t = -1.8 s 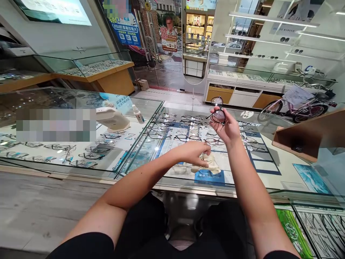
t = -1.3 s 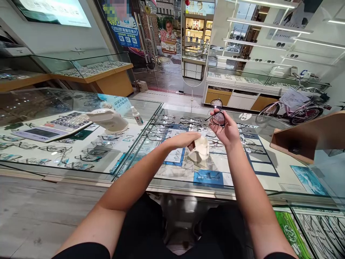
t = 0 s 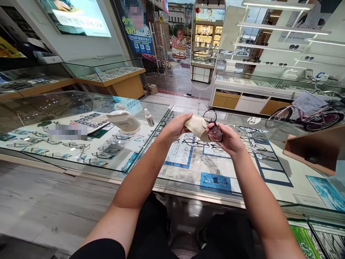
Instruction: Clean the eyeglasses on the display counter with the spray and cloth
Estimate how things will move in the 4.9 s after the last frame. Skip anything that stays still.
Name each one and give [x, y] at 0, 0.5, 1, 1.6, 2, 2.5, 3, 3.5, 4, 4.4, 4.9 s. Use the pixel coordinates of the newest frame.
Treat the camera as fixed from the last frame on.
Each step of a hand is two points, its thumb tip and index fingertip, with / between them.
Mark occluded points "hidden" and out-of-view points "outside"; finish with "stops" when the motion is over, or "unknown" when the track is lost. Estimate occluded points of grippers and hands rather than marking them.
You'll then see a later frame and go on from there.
black round-framed eyeglasses: [212, 126] [209, 126] [204, 131] stops
beige cleaning cloth: [197, 127] [197, 118] [199, 124] [204, 125] [206, 124] [203, 125] [201, 125] [200, 127] [203, 125] stops
left hand: [196, 112]/[196, 118] [197, 111]/[198, 114] [205, 116]/[199, 124] [207, 119]/[201, 128] [207, 122]/[202, 127] [205, 121]/[203, 127] [203, 118]/[203, 128] [205, 118]/[205, 129] [209, 124]/[204, 126] [208, 122]/[204, 127] [204, 116]/[202, 128]
right hand: [217, 123]/[209, 126] [212, 124]/[205, 127] [206, 129]/[199, 132] [205, 130]/[198, 133] [207, 128]/[200, 132] [206, 128]/[202, 133] [205, 130]/[201, 135] stops

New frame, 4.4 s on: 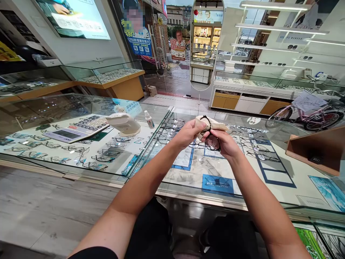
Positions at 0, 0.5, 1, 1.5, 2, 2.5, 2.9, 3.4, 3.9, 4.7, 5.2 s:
black round-framed eyeglasses: [210, 134] [207, 134] [206, 135] [206, 135] [207, 136] [209, 135] [211, 131] [225, 122] [215, 124] stops
beige cleaning cloth: [206, 126] [205, 127] [206, 128] [205, 128] [206, 129] [206, 126] [208, 124] [212, 138] [212, 142] [210, 140] [207, 140]
left hand: [210, 124]/[206, 129] [206, 118]/[204, 130] [206, 118]/[204, 130] [206, 118]/[203, 130] [206, 119]/[204, 130] [212, 124]/[205, 129] [206, 115]/[208, 123] [210, 124]/[212, 134] [215, 130]/[214, 139] [213, 126]/[212, 133] [214, 127]/[212, 133]
right hand: [209, 131]/[204, 136] [207, 132]/[202, 138] [207, 132]/[202, 137] [207, 132]/[201, 138] [207, 132]/[202, 138] [208, 131]/[203, 136] [212, 127]/[206, 133] [228, 118]/[219, 122] [217, 124]/[208, 125] [214, 125]/[207, 125] [214, 125]/[208, 127]

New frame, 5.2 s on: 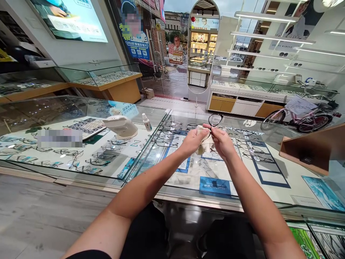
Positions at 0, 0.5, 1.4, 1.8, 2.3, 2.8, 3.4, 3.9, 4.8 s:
black round-framed eyeglasses: [212, 126] [211, 126] [223, 122] [215, 120] [195, 137] [202, 132] [210, 129] stops
beige cleaning cloth: [204, 142] [207, 143] [204, 127] [198, 138] [176, 150] [195, 152] [203, 148] [207, 149] [207, 150]
left hand: [211, 130]/[209, 136] [214, 135]/[213, 131] [202, 120]/[206, 121] [198, 119]/[200, 127] [191, 130]/[189, 141] [202, 138]/[197, 144] [211, 137]/[207, 142] [211, 135]/[210, 142] [213, 146]/[211, 142]
right hand: [210, 128]/[205, 129] [211, 128]/[205, 129] [223, 122]/[218, 121] [215, 127]/[210, 126] [203, 142]/[196, 140] [210, 133]/[204, 128] [210, 130]/[209, 132] stops

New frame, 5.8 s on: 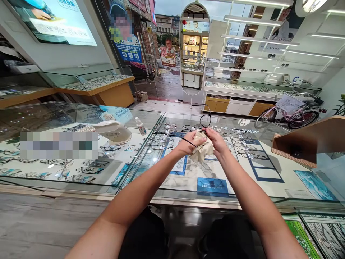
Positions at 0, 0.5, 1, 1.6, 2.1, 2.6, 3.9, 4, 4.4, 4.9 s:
black round-framed eyeglasses: [204, 129] [204, 129] [203, 129] [205, 131] [198, 137] [197, 139] [200, 137] [203, 134] [216, 124] [221, 120]
beige cleaning cloth: [201, 147] [203, 146] [196, 149] [194, 136] [198, 140] [193, 140] [191, 135] [190, 135] [201, 156] [205, 169]
left hand: [209, 142]/[205, 138] [205, 135]/[205, 134] [206, 133]/[200, 139] [192, 123]/[196, 128] [199, 132]/[201, 135] [196, 125]/[195, 133] unknown
right hand: [205, 129]/[203, 130] [205, 129]/[202, 129] [203, 132]/[203, 131] [208, 130]/[204, 132] [200, 137]/[197, 140] [197, 137]/[196, 141] [201, 134]/[200, 138] [205, 131]/[203, 135] [218, 122]/[217, 126] [222, 118]/[219, 119]

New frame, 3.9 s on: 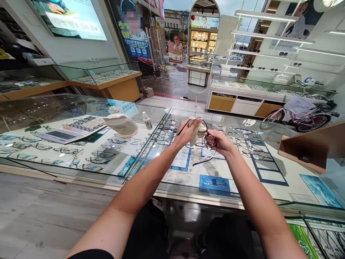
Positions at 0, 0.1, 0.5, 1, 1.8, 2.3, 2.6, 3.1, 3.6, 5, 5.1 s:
black round-framed eyeglasses: [206, 134] [209, 131] [223, 122] [228, 118] [218, 119] [206, 114] [209, 116] [208, 116] [213, 117] [209, 117] [209, 117]
beige cleaning cloth: [197, 132] [196, 131] [207, 153] [210, 166] stops
right hand: [208, 131]/[206, 135] [211, 128]/[209, 133] [225, 120]/[224, 124] [229, 116]/[226, 118] [223, 119]/[217, 121] [222, 121]/[220, 118] [224, 121]/[223, 118] [227, 121]/[225, 118] stops

